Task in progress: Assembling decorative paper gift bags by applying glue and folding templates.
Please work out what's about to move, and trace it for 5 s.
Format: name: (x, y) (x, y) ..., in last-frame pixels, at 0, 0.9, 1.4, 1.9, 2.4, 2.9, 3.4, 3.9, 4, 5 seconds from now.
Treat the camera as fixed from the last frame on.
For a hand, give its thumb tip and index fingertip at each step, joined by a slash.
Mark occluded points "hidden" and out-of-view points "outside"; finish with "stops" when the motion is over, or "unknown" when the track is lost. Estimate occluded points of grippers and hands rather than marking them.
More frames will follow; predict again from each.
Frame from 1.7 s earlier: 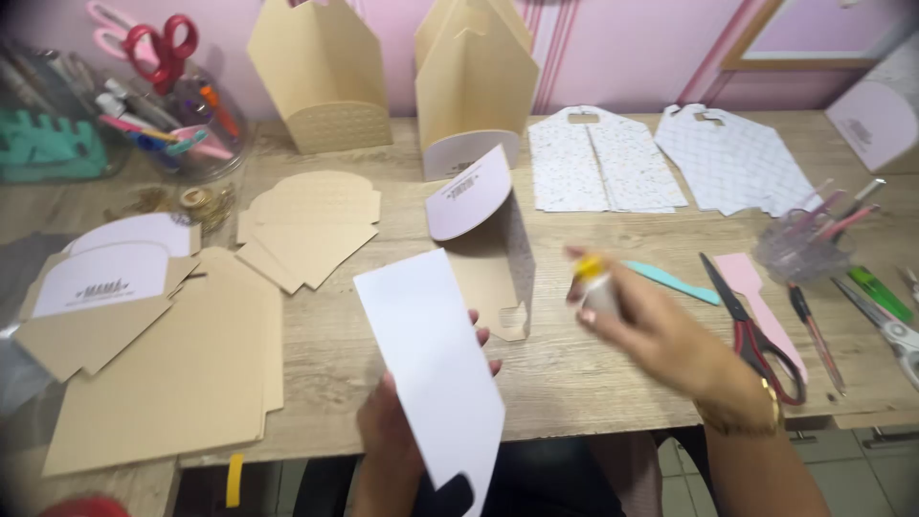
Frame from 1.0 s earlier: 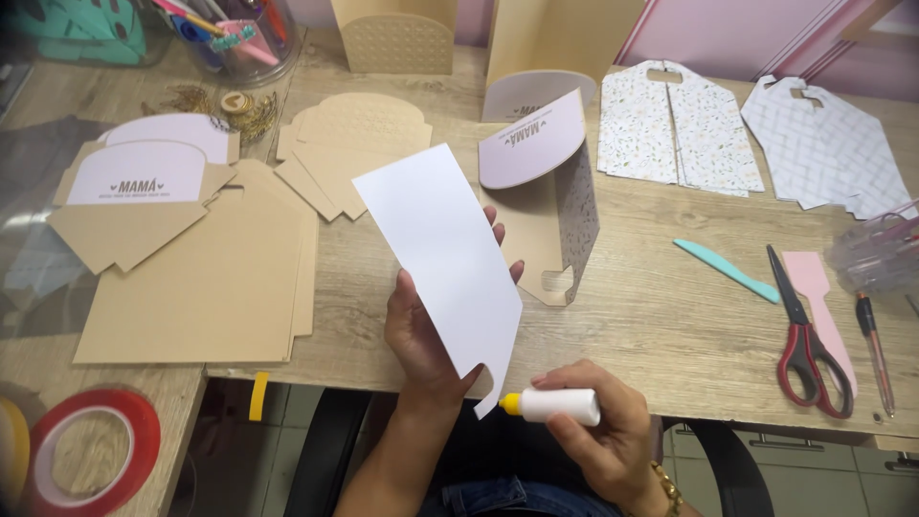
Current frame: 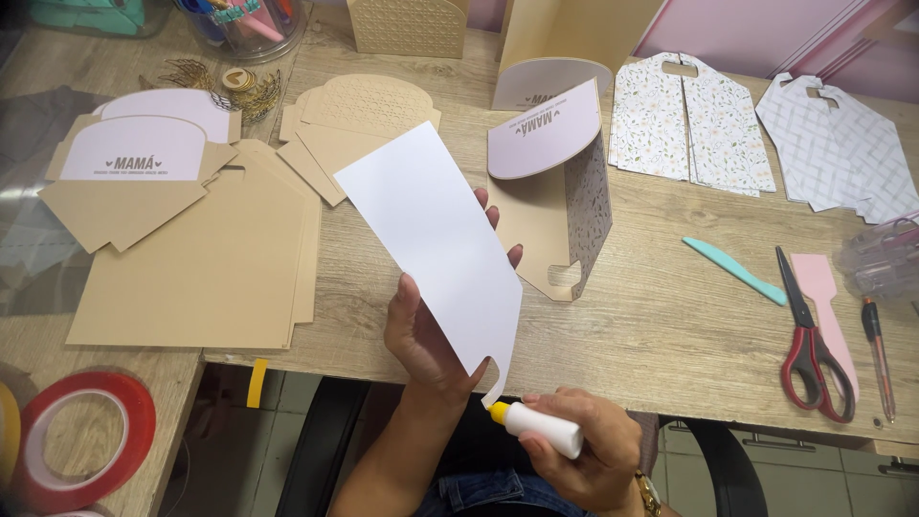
white glue bottle with yellow tip: (537, 427) (544, 410) (557, 387) (577, 355) (566, 395) (582, 358) (600, 321) (597, 289) (601, 277) (609, 185)
floral paper liner panel with white back: (434, 248) (435, 247) (444, 249) (456, 258) (459, 261) (467, 270) (475, 280) (490, 296) (491, 301) (512, 321)
left hand: (410, 280)/(443, 196) (405, 278)/(445, 195) (412, 279)/(457, 196) (420, 290)/(474, 202) (415, 294)/(473, 204) (421, 301)/(480, 210) (436, 311)/(492, 218) (441, 327)/(513, 232) (441, 329)/(520, 236) (473, 348)/(539, 262)
right hand: (526, 435)/(536, 405) (532, 420)/(543, 390) (549, 394)/(554, 371) (573, 359)/(575, 338) (552, 407)/(556, 379) (574, 364)/(579, 342) (594, 322)/(592, 307) (584, 286)/(588, 277) (585, 275)/(590, 265) (596, 182)/(598, 183)

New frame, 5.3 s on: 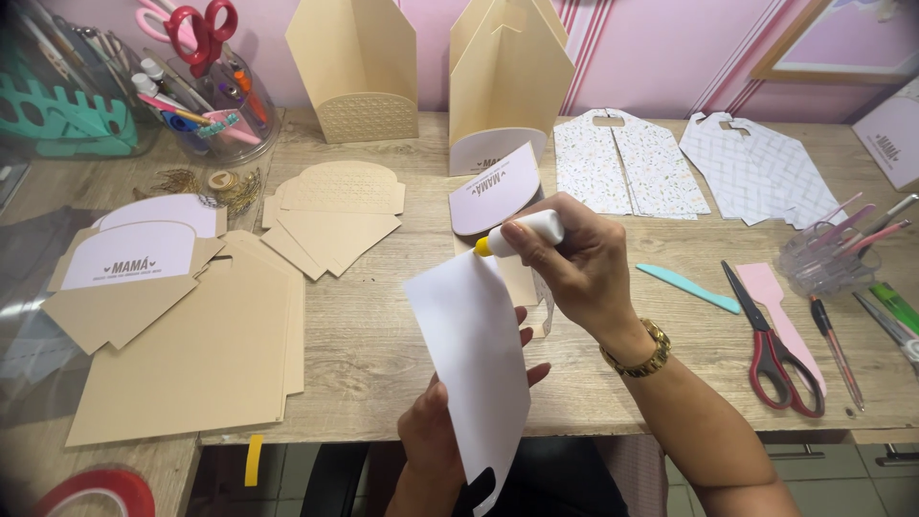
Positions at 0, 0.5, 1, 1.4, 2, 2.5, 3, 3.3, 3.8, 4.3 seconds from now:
white glue bottle with yellow tip: (521, 234) (478, 256) (476, 283) (490, 329) (501, 414) (511, 433) (531, 436) (533, 420) (714, 304) (885, 238)
floral paper liner panel with white back: (472, 366) (481, 369) (478, 362) (470, 348) (455, 328) (443, 323) (429, 316) (436, 315) (421, 295) (432, 282)
left hand: (442, 385)/(492, 308) (452, 382)/(495, 318) (451, 369)/(488, 314) (441, 363)/(485, 318) (422, 348)/(474, 284) (406, 342)/(450, 279) (397, 333)/(440, 268) (405, 333)/(444, 266) (513, 337)/(561, 284) (443, 414)/(489, 341)
right hand: (511, 231)/(517, 237) (460, 260)/(474, 264) (459, 291)/(466, 278) (472, 339)/(475, 323) (489, 428)/(489, 397) (497, 445)/(504, 415) (521, 444)/(524, 422) (522, 430)/(526, 405) (697, 300)/(732, 298) (886, 224)/(896, 230)

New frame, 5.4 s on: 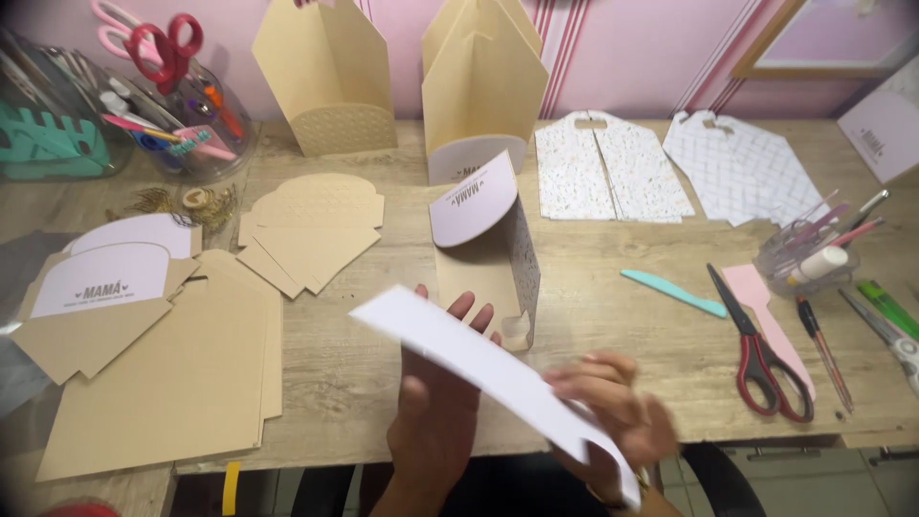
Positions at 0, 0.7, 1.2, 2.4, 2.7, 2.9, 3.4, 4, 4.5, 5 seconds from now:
floral paper liner panel with white back: (488, 371) (615, 370) (637, 356) (596, 317) (597, 318) (599, 316) (594, 315) (581, 308) stops
kraft gift bag with lilac MAMÁ front: (485, 247) (492, 239) (520, 277) (545, 274) stops
left hand: (412, 382)/(420, 296) (458, 240)/(492, 197) (438, 274)/(514, 195) (543, 214)/(539, 208) (512, 174)/(526, 176) (532, 229)/(543, 194) (522, 210)/(533, 186) (477, 328)/(536, 210) stops
right hand: (561, 426)/(586, 400) (664, 403)/(756, 356) (677, 398)/(757, 366) (616, 342)/(670, 325) (628, 347)/(680, 330) (624, 341)/(677, 320) (620, 339)/(669, 315) (599, 325)/(648, 292) (593, 324)/(642, 286) (595, 326)/(643, 285)

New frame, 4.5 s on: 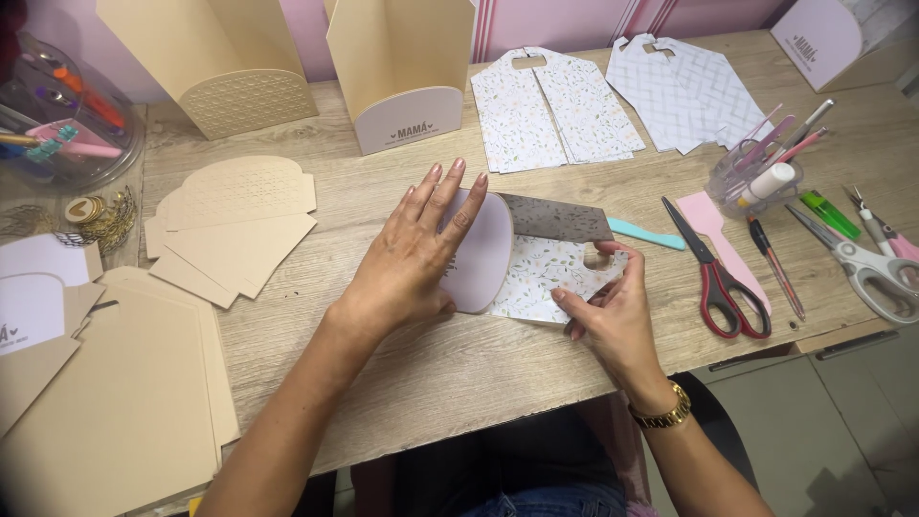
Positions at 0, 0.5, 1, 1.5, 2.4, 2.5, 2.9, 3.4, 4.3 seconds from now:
floral paper liner panel with white back: (544, 277) (545, 278) (538, 282) (533, 277) (530, 278) (526, 277) (517, 271) stops
kraft gift bag with lilac MAMÁ front: (505, 256) (506, 255) (500, 253) (500, 253) (494, 253) (490, 248) (482, 242) stops
left hand: (442, 319)/(484, 181) (442, 320)/(486, 183) (479, 294)/(545, 272) (523, 347)/(550, 320) (527, 350)/(547, 318) (530, 343)/(535, 328) (540, 309)/(555, 276) (533, 310)/(553, 283) (539, 310)/(552, 283)
right hand: (561, 293)/(607, 243) (563, 295)/(609, 242) (555, 298)/(603, 237) (549, 296)/(590, 245) (606, 275)/(615, 252) (602, 273)/(613, 256) (592, 275)/(614, 252) stops

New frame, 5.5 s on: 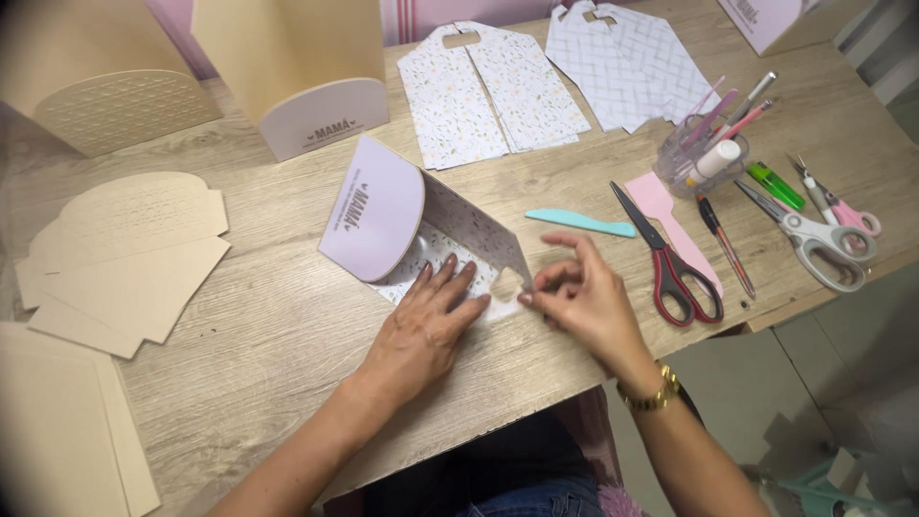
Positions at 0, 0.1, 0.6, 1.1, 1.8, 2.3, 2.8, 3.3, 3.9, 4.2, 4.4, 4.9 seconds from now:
floral paper liner panel with white back: (435, 269) (432, 269) (423, 266) (420, 277) (436, 279) (435, 278) (440, 274) (423, 270) (446, 291) (447, 294) (446, 295) (421, 310)
kraft gift bag with lilac MAMÁ front: (415, 227) (413, 228) (423, 222) (432, 239) (452, 232) (451, 231) (445, 230) (437, 233) (443, 229) (443, 230) (440, 234) (409, 268)
left hand: (466, 320)/(490, 303) (464, 322)/(486, 305) (448, 323)/(470, 298) (432, 313)/(458, 292) (461, 299)/(458, 249) (459, 297)/(459, 248) (452, 282)/(456, 246) (450, 301)/(469, 264) (438, 249)/(449, 258) (444, 247)/(447, 256) (435, 262)/(447, 275) (414, 397)/(454, 347)

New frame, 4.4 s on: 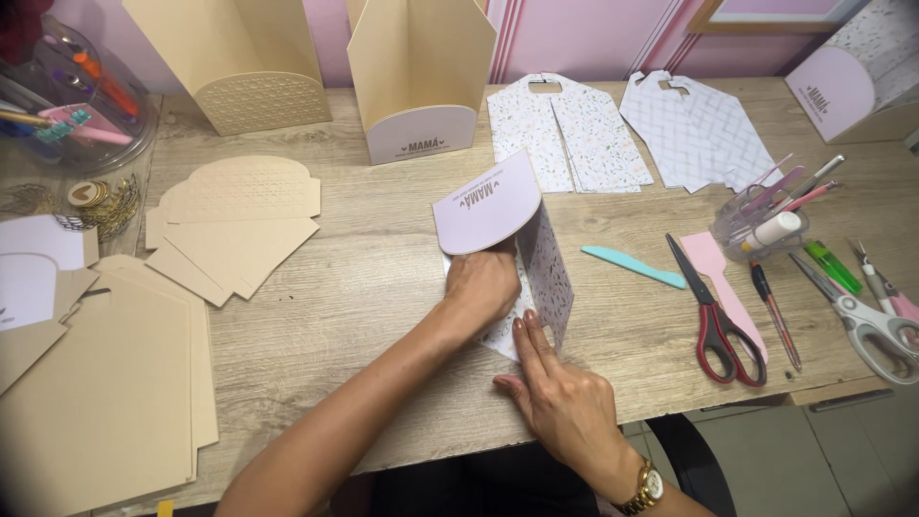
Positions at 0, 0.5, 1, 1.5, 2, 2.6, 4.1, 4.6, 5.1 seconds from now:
floral paper liner panel with white back: (500, 304) (479, 311) (481, 307) (452, 320) (464, 305) (453, 310) (485, 300) (481, 315) (485, 315)
kraft gift bag with lilac MAMÁ front: (504, 248) (476, 270) (480, 264) (480, 267) (479, 265) (486, 265) (481, 265) stops
left hand: (493, 274)/(501, 289) (460, 389)/(504, 351) (519, 449)/(495, 362) (521, 447)/(495, 358) (519, 434)/(496, 364) (520, 441)/(500, 356) (517, 429)/(494, 353) (505, 441)/(482, 359) (509, 442)/(492, 357)
right hand: (498, 380)/(519, 323) (512, 377)/(518, 328) (449, 371)/(442, 299) (424, 343)/(429, 296) (469, 382)/(449, 324) (425, 330)/(439, 300) (493, 424)/(493, 346) (535, 438)/(536, 364) (528, 439)/(528, 357)

